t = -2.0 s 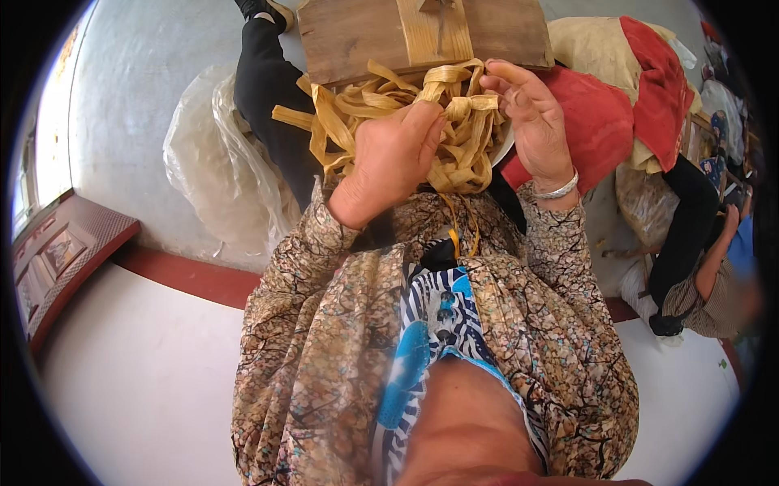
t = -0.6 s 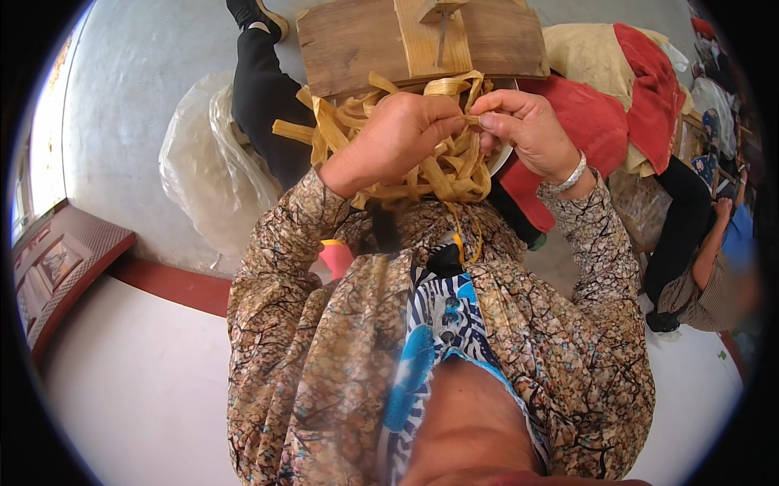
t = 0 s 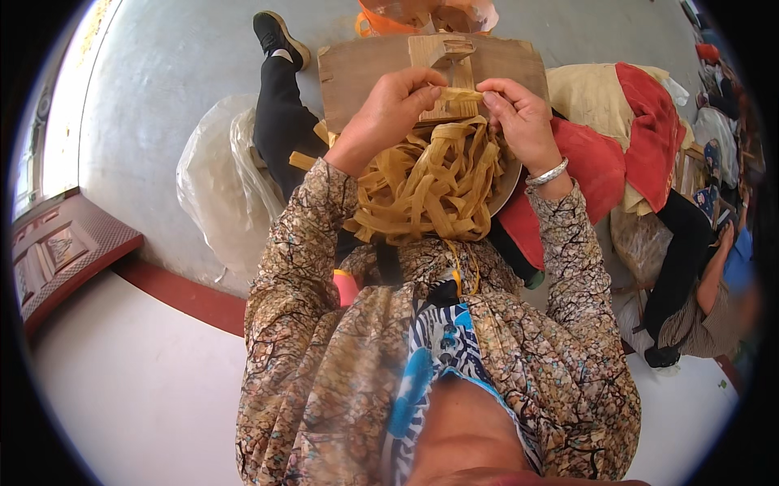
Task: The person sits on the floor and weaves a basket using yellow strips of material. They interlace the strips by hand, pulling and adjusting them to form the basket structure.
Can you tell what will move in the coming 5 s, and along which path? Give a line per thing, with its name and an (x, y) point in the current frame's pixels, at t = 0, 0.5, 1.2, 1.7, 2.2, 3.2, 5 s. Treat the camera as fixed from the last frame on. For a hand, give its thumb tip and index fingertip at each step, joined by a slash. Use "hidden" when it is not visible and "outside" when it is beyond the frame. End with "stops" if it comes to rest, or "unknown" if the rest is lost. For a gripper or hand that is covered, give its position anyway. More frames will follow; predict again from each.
long yellow strip: (459, 94) (444, 100) (468, 167) (512, 150) (470, 141) (464, 141) (459, 89)
left hand: (437, 91)/(440, 87) (424, 78)/(417, 76) (457, 181)/(459, 169) (482, 163)/(498, 164) (460, 168)/(460, 160) (454, 146)/(465, 163) (439, 85)/(436, 87)
right hand: (484, 95)/(476, 90) (486, 98)/(482, 92) (472, 139)/(474, 138) (497, 155)/(483, 132) (468, 140)/(466, 131) (472, 144)/(465, 139) (482, 89)/(478, 88)

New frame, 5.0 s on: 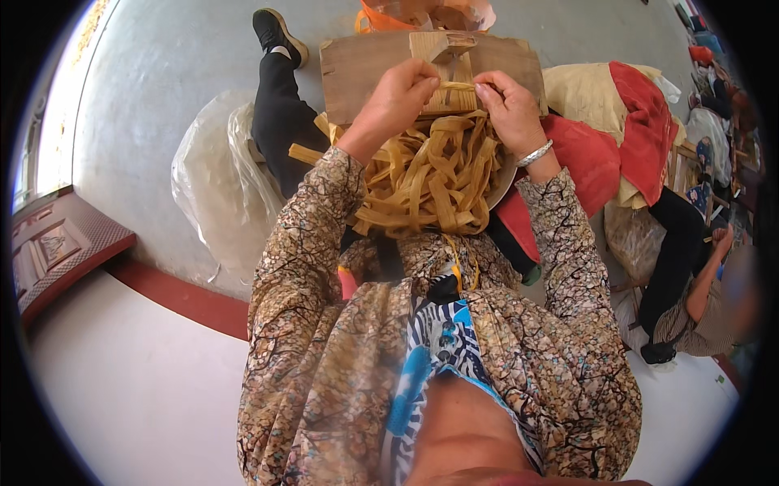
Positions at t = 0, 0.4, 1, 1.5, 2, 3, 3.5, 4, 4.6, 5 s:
long yellow strip: (456, 86) (449, 101) (466, 265) (470, 126) (466, 166) (449, 165) (459, 180) (465, 170) (454, 81) (428, 90)
left hand: (436, 81)/(433, 83) (434, 91)/(429, 96) (481, 240)/(456, 203) (479, 153)/(483, 132) (448, 176)/(459, 152) (431, 187)/(429, 183) (440, 186)/(435, 180) (450, 176)/(449, 176) (431, 78)/(433, 85) (420, 86)/(413, 88)
right hand: (479, 87)/(476, 85) (485, 113)/(484, 106) (448, 227)/(451, 229) (465, 128)/(458, 110) (458, 163)/(444, 165) (487, 140)/(479, 130) (474, 184)/(477, 175) (484, 166)/(477, 160) (474, 81)/(467, 77) (488, 105)/(487, 97)

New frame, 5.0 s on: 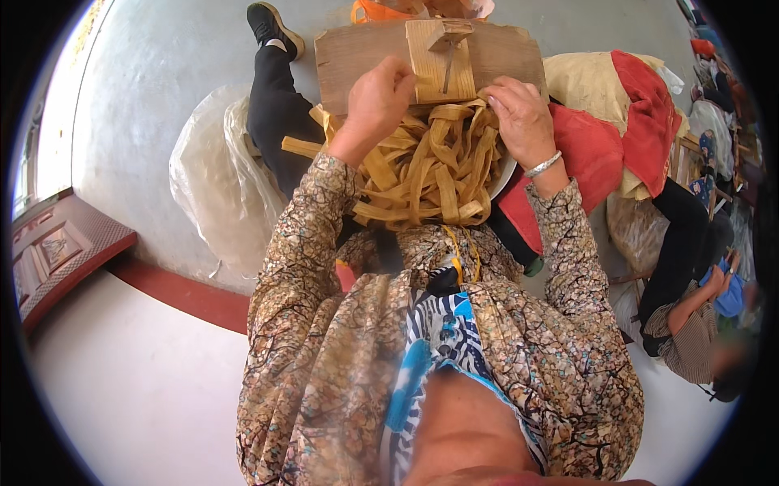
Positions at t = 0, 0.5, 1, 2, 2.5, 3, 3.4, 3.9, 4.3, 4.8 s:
long yellow strip: (424, 81) (447, 179) (512, 167) (460, 151) (451, 154) (462, 175) (452, 82) (411, 81) (475, 135) (465, 249)
left hand: (416, 78)/(408, 80) (436, 196)/(423, 193) (464, 177)/(484, 167) (466, 162)/(463, 134) (433, 172)/(429, 178) (445, 178)/(440, 174) (430, 82)/(435, 84) (403, 72)/(396, 70) (466, 130)/(478, 135) (462, 177)/(459, 191)
right hand: (486, 96)/(485, 87) (441, 142)/(451, 151) (476, 181)/(460, 156) (458, 154)/(446, 142) (483, 129)/(473, 122) (471, 176)/(468, 171) (473, 83)/(467, 80) (490, 93)/(491, 91) (460, 96)/(474, 103) (458, 258)/(426, 250)

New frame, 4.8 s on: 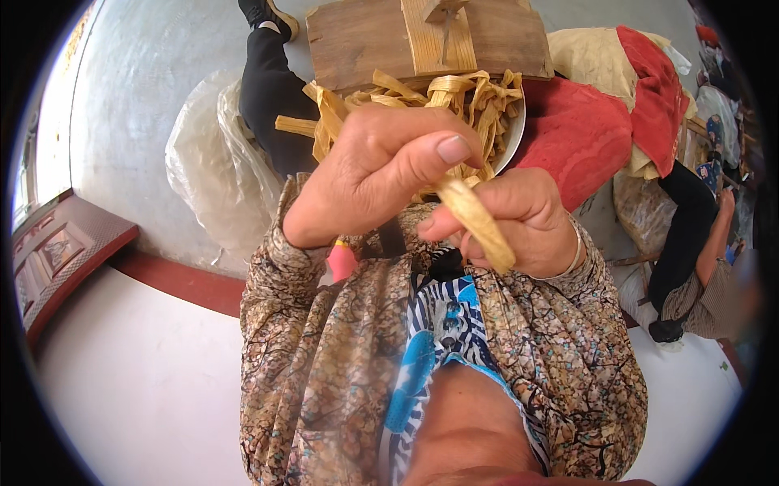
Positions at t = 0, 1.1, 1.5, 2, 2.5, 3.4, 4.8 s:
long yellow strip: (475, 221) (478, 134) (481, 110) (458, 131) (472, 80) (445, 73) (479, 100)
left hand: (471, 139)/(467, 158) (473, 146)/(474, 122) (459, 121)/(464, 133) (444, 146)/(439, 140) (451, 82)/(449, 92) (434, 65)/(427, 65) (481, 126)/(483, 122)
right hand: (467, 231)/(431, 223) (472, 131)/(461, 116) (492, 97)/(486, 90) (468, 142)/(468, 125) (492, 80)/(481, 77) (492, 79)/(496, 69) (470, 100)/(468, 84)

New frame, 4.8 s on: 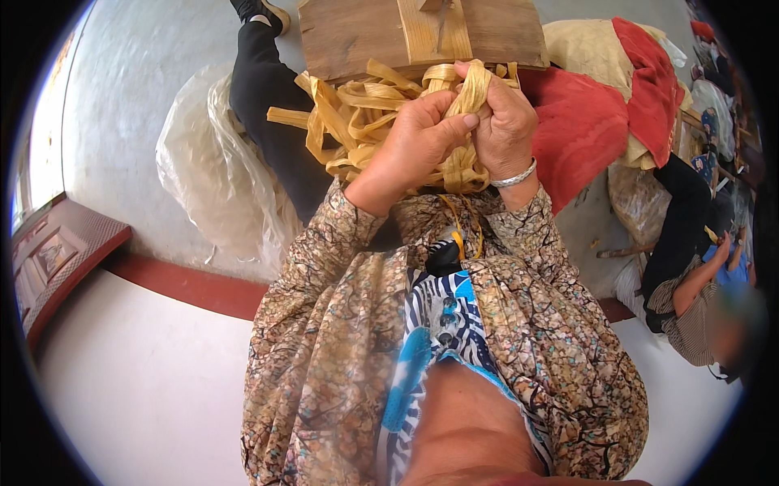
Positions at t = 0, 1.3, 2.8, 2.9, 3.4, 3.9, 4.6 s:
long yellow strip: (472, 90) (430, 127) (440, 38) (436, 42) (462, 106) (484, 163) (459, 122)
left hand: (475, 116)/(476, 112) (413, 143)/(411, 138) (416, 30)/(411, 30) (407, 30)/(399, 27) (446, 116)/(437, 130) (435, 121)/(448, 122) (437, 132)/(450, 108)
right hand: (463, 90)/(461, 74) (482, 101)/(476, 81) (463, 36)/(462, 34) (464, 40)/(463, 37) (457, 59)/(472, 72) (461, 189)/(430, 164) (453, 119)/(442, 120)

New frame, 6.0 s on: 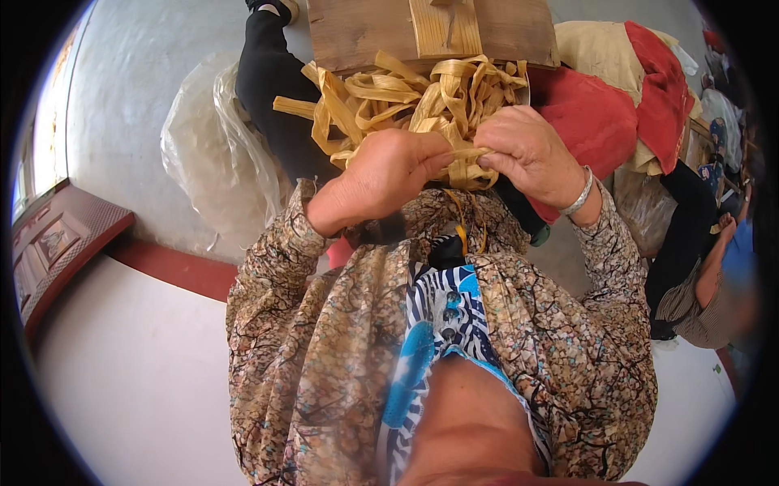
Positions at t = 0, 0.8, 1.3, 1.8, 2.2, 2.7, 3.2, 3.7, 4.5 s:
long yellow strip: (466, 154) (451, 25) (471, 60) (464, 246) (490, 83) (468, 111) (470, 97) (449, 103) (467, 132)
left hand: (445, 155)/(440, 151) (426, 21)/(424, 22) (462, 58)/(462, 64) (471, 213)/(454, 173) (489, 117)/(496, 98) (444, 128)/(457, 99) (470, 108)/(468, 81) (436, 125)/(433, 126) (455, 139)/(450, 135)
right hand: (482, 155)/(484, 144) (475, 28)/(470, 24) (479, 54)/(482, 42) (445, 217)/(438, 212) (475, 84)/(468, 62) (461, 109)/(447, 108) (466, 101)/(458, 96) (495, 67)/(480, 54) (476, 137)/(476, 129)

